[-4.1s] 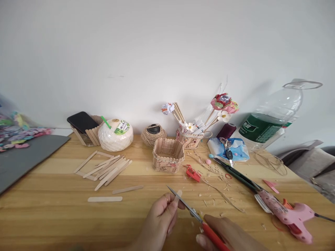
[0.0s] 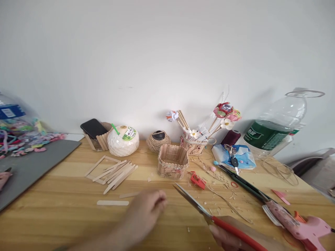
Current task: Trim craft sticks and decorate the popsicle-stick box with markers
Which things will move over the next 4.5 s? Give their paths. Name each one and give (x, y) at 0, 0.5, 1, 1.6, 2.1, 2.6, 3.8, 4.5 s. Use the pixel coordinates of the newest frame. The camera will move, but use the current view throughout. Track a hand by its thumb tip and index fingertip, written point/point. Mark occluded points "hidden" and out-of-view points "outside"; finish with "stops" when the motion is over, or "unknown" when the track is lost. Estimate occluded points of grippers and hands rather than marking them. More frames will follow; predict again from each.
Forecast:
scissors with red and yellow handles: hidden hidden hidden (202, 172) (203, 176) (198, 179) (201, 177) (191, 189)
small rounded craft stick tip: hidden hidden (166, 183) (184, 180) (185, 182) (182, 182) (179, 171) (175, 165)
left hand: (166, 198)/(164, 207) (148, 177)/(151, 183) (163, 180)/(164, 185) (182, 180)/(185, 181) (181, 182)/(186, 181) (181, 179)/(179, 181) (177, 170)/(177, 172) (175, 162)/(173, 167)

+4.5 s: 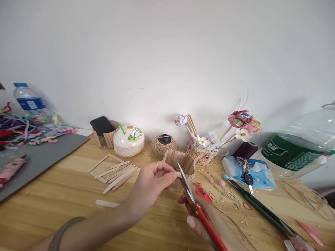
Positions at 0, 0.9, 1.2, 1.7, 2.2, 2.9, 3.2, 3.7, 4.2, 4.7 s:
small rounded craft stick tip: (179, 175) (178, 174) (177, 174) (177, 174) (176, 174) (176, 176) (178, 178) (176, 179) (175, 179) (174, 187)
left hand: (179, 172)/(177, 177) (179, 172)/(177, 176) (178, 172)/(176, 177) (178, 172)/(176, 175) (177, 172)/(175, 174) (177, 175)/(176, 177) (178, 177)/(178, 179) (176, 179)/(176, 179) (174, 178)/(176, 181) (174, 185)/(176, 188)
right hand: (185, 219)/(178, 207) (187, 215)/(181, 212) (184, 214)/(185, 219) (182, 214)/(188, 220) (183, 210)/(193, 219) (181, 216)/(189, 222) (181, 212)/(190, 220) (181, 215)/(192, 222) (177, 210)/(195, 220) (177, 218)/(190, 225)

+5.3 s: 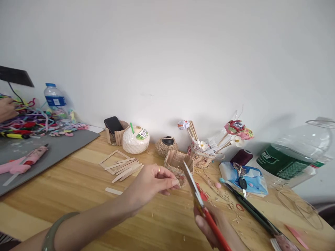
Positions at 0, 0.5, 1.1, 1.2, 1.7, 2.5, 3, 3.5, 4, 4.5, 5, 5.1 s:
scissors with red and yellow handles: (202, 206) (212, 221) (222, 236) (221, 236) (221, 238) (233, 233) (220, 186) (213, 182) (213, 184) (213, 184) (216, 185) (217, 188)
short wooden craft stick: hidden (151, 166) (151, 166) (151, 166) (151, 166) (151, 166) (151, 166) (151, 166) (151, 166) (151, 166) (152, 166) (154, 159)
small rounded craft stick tip: (178, 184) (174, 209) (169, 212) stops
left hand: (180, 181)/(178, 184) (175, 206)/(174, 208) (165, 207)/(167, 210) (167, 208)/(168, 213) unknown

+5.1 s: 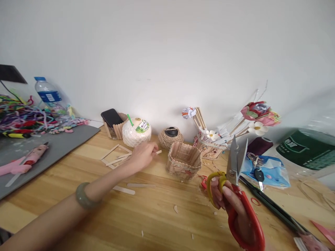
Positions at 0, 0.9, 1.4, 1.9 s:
scissors with red and yellow handles: (232, 187) (215, 199) stops
short wooden craft stick: (157, 153) (201, 185) stops
left hand: (156, 153)/(158, 152) (206, 182)/(198, 181) stops
right hand: (219, 183)/(217, 195) (207, 214)/(196, 198) (208, 210)/(193, 190) (209, 212)/(194, 198)

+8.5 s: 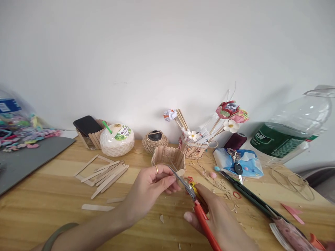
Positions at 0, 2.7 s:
left hand: (180, 176)/(179, 181) (181, 186)/(176, 194)

